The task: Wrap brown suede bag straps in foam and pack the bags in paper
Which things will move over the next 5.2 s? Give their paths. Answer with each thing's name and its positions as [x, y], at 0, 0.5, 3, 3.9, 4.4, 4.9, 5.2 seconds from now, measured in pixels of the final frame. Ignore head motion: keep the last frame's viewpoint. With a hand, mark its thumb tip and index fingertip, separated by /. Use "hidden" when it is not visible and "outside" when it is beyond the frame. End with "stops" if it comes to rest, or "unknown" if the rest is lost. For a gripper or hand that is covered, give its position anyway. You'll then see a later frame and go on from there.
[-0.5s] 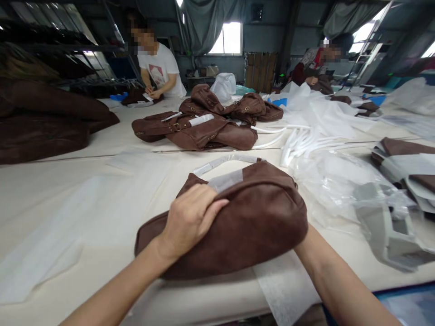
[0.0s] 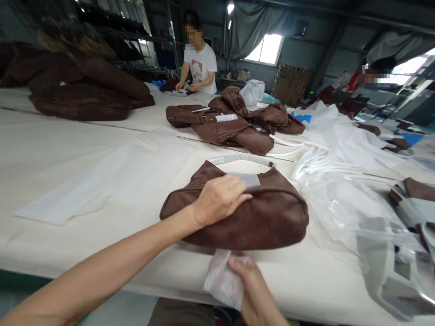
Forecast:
brown suede bag: [238, 208] [238, 226] [228, 196] hidden hidden [242, 209] [246, 206]
narrow white paper strip: [226, 276] [242, 151] stops
wide white paper sheet: [136, 172] [136, 172] [136, 172] [126, 169] [126, 174] [257, 273] [250, 254]
left hand: [251, 201]/[239, 200] [222, 187]/[228, 187] [207, 242]/[213, 225] [170, 176]/[165, 174] [141, 161]/[143, 163] [218, 277]/[217, 277] [231, 256]/[231, 253]
right hand: [210, 311]/[210, 280] [293, 272]/[284, 246] [214, 243]/[205, 233] unknown

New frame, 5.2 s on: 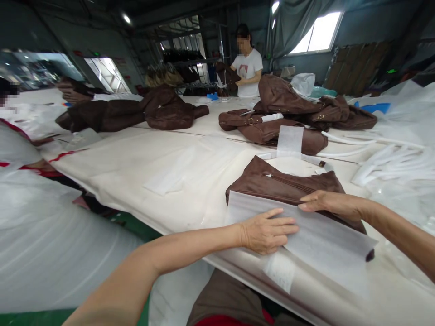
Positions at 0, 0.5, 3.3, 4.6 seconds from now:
brown suede bag: [296, 199] [300, 200] [277, 188] [292, 195]
wide white paper sheet: [302, 240] [303, 233] [286, 215] [280, 231]
left hand: [278, 244]/[277, 242] [283, 218]/[292, 205] [268, 207]/[282, 209] [283, 213]/[280, 206]

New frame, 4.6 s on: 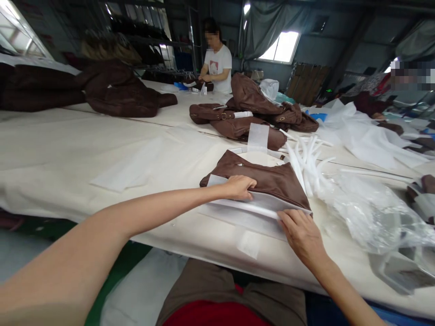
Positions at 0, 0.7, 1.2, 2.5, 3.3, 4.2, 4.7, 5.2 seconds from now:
brown suede bag: [258, 183] [259, 185] [255, 185] [254, 188] [258, 187] [259, 185] [254, 182] [249, 191]
white foam tube: [245, 206] [242, 203] hidden [204, 192] stops
left hand: [251, 198]/[249, 193] [249, 207]/[249, 202] [240, 201]/[241, 200] [252, 217]/[264, 202] [234, 209]/[254, 213] [235, 206]/[259, 204] [237, 215]/[253, 210] [241, 214]/[252, 212]
right hand: [281, 220]/[278, 215] [278, 217]/[277, 215] [283, 215]/[267, 205] [285, 228]/[264, 216] [271, 236]/[265, 217] [229, 238]/[224, 224] [252, 199]/[245, 193] [261, 149]/[266, 149]

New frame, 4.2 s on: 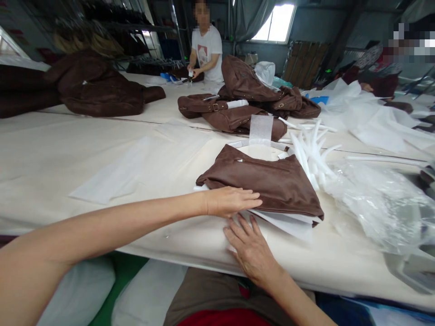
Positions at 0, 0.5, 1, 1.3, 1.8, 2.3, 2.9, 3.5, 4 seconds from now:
brown suede bag: [260, 184] [254, 182] [249, 190] [254, 189] [256, 184] [257, 185] [259, 186] stops
narrow white paper strip: [260, 133] [260, 133] [257, 131] [261, 124] [254, 179] [258, 182] [258, 185] stops
left hand: [235, 210]/[260, 205] [237, 218]/[255, 213] [242, 217]/[254, 214] [239, 216]/[251, 212] [230, 215]/[247, 210] [233, 214]/[251, 205] [234, 213]/[249, 205] [234, 231]/[248, 211] [243, 204]/[236, 209]
right hand: [230, 246]/[223, 230] [252, 204]/[245, 197] [260, 141]/[265, 141] [266, 121]/[272, 124] [270, 201]/[264, 204] [272, 209]/[265, 212] [258, 252]/[242, 243] [256, 221]/[254, 225] [258, 205]/[265, 213]

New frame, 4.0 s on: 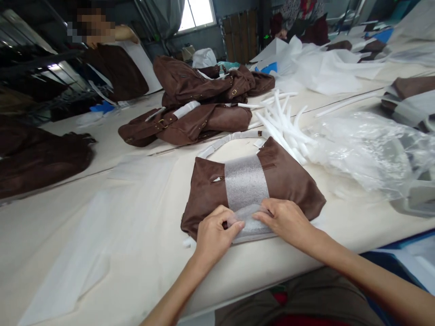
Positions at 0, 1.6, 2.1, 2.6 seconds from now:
brown suede bag: [250, 190] hidden hidden [235, 193]
piece of clear tape: hidden [432, 171] outside [429, 233]
right hand: [256, 214]/[267, 219] outside outside [433, 226]/outside

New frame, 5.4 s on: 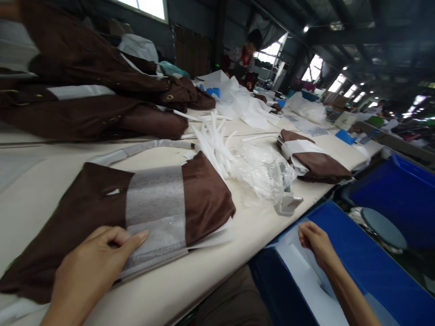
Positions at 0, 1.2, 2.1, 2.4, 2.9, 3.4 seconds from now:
brown suede bag: [136, 222] [158, 214] [155, 212] [151, 214] [153, 215] [158, 214]
narrow white paper strip: [156, 216] [164, 219] [156, 206] [160, 212] [152, 219] [158, 216]
piece of clear tape: [296, 228] [142, 224] [145, 230] [154, 235] stops
left hand: [142, 232]/[127, 250] [144, 239]/[127, 255] [132, 229]/[137, 225] [156, 239]/[154, 213] [119, 247]/[126, 218] [140, 260]/[153, 243]
right hand: [298, 220]/[304, 231] [148, 224]/[147, 216] [148, 276]/[145, 231] [167, 262]/[163, 224] [173, 259]/[166, 218] [175, 261]/[166, 225]

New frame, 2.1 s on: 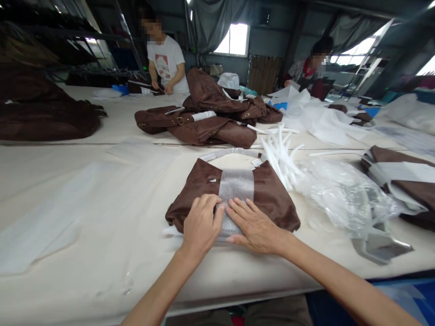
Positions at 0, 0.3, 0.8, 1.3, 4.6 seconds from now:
brown suede bag: [235, 199] [231, 200] [235, 201] [236, 201] [305, 131]
narrow white paper strip: [236, 195] [237, 201] [234, 203] [236, 203] [309, 136]
wide white paper sheet: [228, 246] [228, 246] [228, 246] [228, 246] [314, 177]
white foam tube: [169, 232] [169, 232] [169, 232] [169, 232] [255, 126]
piece of clear tape: [228, 210] [233, 216] [233, 216] [233, 216] [311, 163]
left hand: [222, 206]/[223, 205] [232, 220]/[232, 200] [217, 214]/[221, 197] [225, 230]/[232, 221] unknown
right hand: [228, 244]/[227, 211] [239, 241]/[238, 210] [243, 241]/[243, 206] [244, 243]/[240, 212] outside

